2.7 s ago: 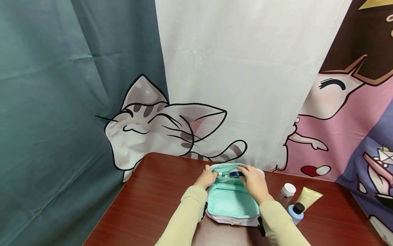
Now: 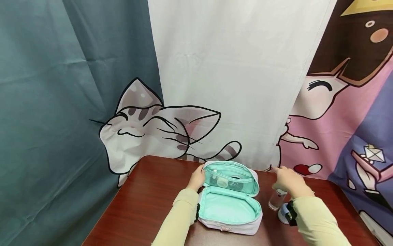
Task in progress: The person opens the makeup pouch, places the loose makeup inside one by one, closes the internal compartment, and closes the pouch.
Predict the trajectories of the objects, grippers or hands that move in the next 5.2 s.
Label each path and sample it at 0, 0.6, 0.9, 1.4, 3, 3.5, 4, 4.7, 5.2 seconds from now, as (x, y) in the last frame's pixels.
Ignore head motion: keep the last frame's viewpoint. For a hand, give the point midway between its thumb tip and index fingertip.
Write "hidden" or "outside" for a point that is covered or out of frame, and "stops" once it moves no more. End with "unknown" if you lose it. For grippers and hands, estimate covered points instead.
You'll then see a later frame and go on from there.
clear bottle with white cap: (277, 198) (276, 197) (262, 189) (226, 194) hidden (221, 200) stops
pale yellow tube with gold cap: (300, 197) (300, 197) (300, 197) (300, 197) (300, 197) (300, 197) (284, 192) (252, 184) (218, 199)

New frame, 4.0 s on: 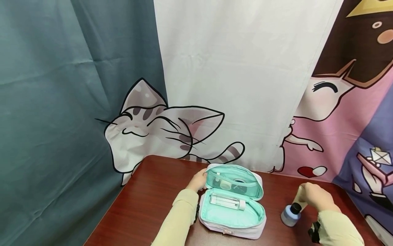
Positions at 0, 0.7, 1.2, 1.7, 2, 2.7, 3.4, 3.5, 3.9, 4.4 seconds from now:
pale yellow tube with gold cap: (287, 195) (255, 184) (221, 199) (221, 205) stops
light blue bottle with black cap: (291, 215) (291, 215) (291, 215) (291, 215) (291, 215) (291, 215) (288, 214) (288, 214) (254, 203) (218, 210)

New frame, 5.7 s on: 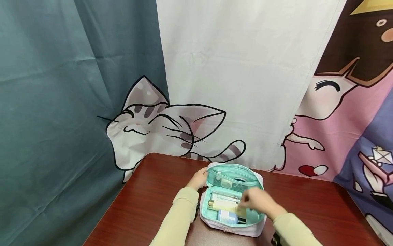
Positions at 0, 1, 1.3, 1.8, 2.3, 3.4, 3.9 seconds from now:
left hand: (207, 170) (251, 196) (259, 189) (261, 189) (256, 188) (239, 183) (228, 181)
right hand: (244, 200) (263, 183) (263, 185) (262, 186) (261, 183) stops

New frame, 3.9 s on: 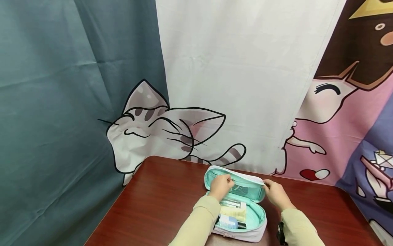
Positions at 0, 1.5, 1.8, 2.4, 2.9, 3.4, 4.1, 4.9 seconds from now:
left hand: (228, 184) (212, 180) (211, 180) (208, 179) (206, 178) (202, 170) (206, 177) (208, 184)
right hand: (263, 186) (264, 185) (264, 185) (264, 186) (264, 186) (262, 189) (261, 196) (263, 192)

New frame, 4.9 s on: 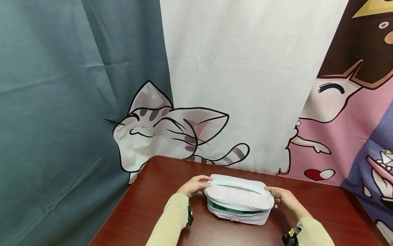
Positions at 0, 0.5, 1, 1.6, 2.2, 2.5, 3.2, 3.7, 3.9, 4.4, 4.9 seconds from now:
left hand: (212, 183) (210, 190) (211, 192) (207, 178) (217, 181) (215, 182) (204, 186) (202, 202) (204, 211) (213, 222) (214, 221)

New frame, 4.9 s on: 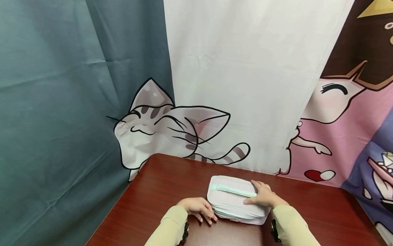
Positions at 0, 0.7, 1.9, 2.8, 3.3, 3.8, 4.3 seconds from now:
left hand: (214, 219) (214, 188) (215, 186) (214, 193) (214, 197) (214, 204) (217, 211)
right hand: (248, 192) (250, 205) (230, 212) (231, 204) (232, 202) (232, 202) (234, 197)

